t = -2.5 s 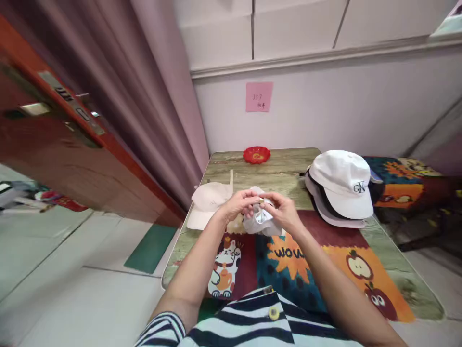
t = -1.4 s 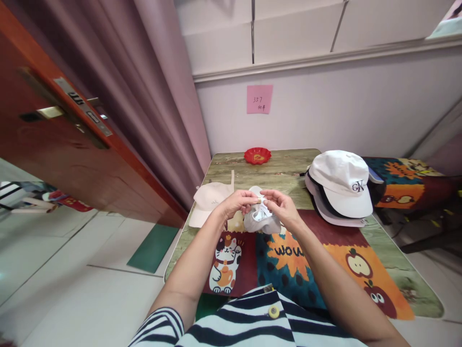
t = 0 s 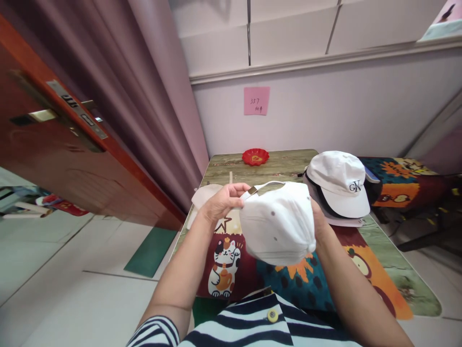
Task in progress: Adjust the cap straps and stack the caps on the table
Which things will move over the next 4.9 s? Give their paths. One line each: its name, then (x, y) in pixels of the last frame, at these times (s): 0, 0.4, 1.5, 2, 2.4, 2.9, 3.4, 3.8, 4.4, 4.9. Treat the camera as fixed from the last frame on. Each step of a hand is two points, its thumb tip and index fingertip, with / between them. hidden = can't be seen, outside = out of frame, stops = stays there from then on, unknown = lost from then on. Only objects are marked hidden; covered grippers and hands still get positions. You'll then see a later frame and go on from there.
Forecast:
white cap with small blue logo: (278, 222) (268, 226) (341, 175) (339, 177) (342, 180) stops
pale beige cap: (204, 200) (204, 200) (204, 200) (204, 200) (204, 200) (204, 200) (210, 208) (231, 168) (246, 211) (258, 219)
left hand: (247, 203)/(252, 193) (248, 193)/(263, 195) (258, 212)/(263, 216) (258, 216)/(262, 219) (258, 218)/(262, 221) (204, 192)/(196, 193) (214, 199)/(200, 192) (238, 184)/(216, 167) (249, 227)/(239, 208) (253, 209)/(251, 212)

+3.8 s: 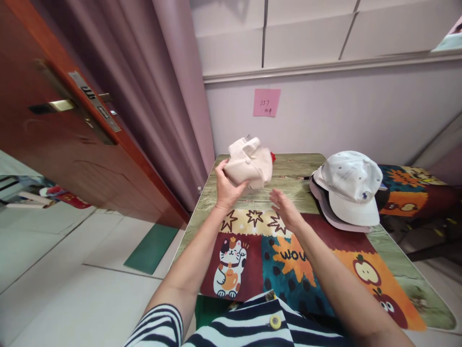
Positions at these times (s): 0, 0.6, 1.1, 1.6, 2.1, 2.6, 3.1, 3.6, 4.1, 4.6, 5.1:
pale beige cap: (248, 164) (260, 208) (274, 216) (273, 224) (278, 219) stops
left hand: (248, 182)/(227, 164) (257, 226)/(248, 206) (264, 208)/(261, 210) (267, 207)/(263, 205) (272, 215)/(268, 205) (270, 215)/(271, 208) (273, 214)/(269, 206) (275, 214)/(271, 206) (274, 213)/(274, 206) stops
right hand: (278, 192)/(272, 190) (276, 207)/(276, 203) (300, 200)/(296, 205) (278, 208)/(277, 210) (278, 211)/(277, 213) (280, 210)/(280, 213) (281, 209)/(282, 214) (284, 208)/(285, 213) (282, 210)/(283, 216) stops

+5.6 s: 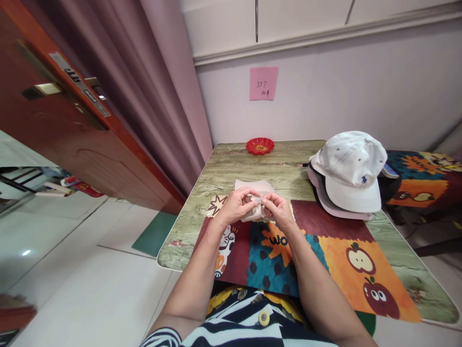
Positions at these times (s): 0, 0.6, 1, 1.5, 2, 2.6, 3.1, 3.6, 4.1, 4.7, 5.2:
left hand: (257, 204)/(260, 198) (255, 205)/(256, 200) (253, 207)/(258, 203) (257, 208)/(259, 200) (245, 194)/(239, 202) (245, 196)/(241, 198) (250, 206)/(252, 196) (249, 205)/(254, 201) (251, 205)/(255, 200) (256, 203)/(254, 202) (245, 201)/(246, 200)

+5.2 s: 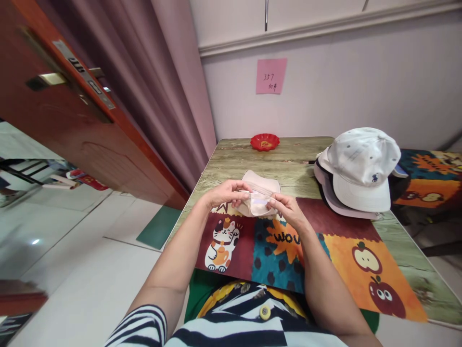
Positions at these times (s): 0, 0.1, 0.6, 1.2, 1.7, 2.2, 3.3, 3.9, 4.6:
pale beige cap: (258, 195) (258, 194) (260, 196) (260, 197) (258, 197) (260, 198) (263, 208) (257, 185) (370, 145)
left hand: (251, 197)/(251, 196) (252, 197)/(251, 198) (261, 202)/(260, 194) (263, 201)/(261, 199) (252, 197)/(250, 193) (243, 187)/(240, 189) (239, 176)/(256, 173) (232, 164)/(245, 155) (265, 207)/(265, 208)
right hand: (269, 200)/(270, 210) (270, 199)/(271, 210) (265, 200)/(264, 202) (265, 200)/(265, 204) (274, 200)/(270, 201) (279, 198)/(280, 204) (319, 184)/(286, 173) (290, 204)/(283, 199) (401, 171)/(399, 166)

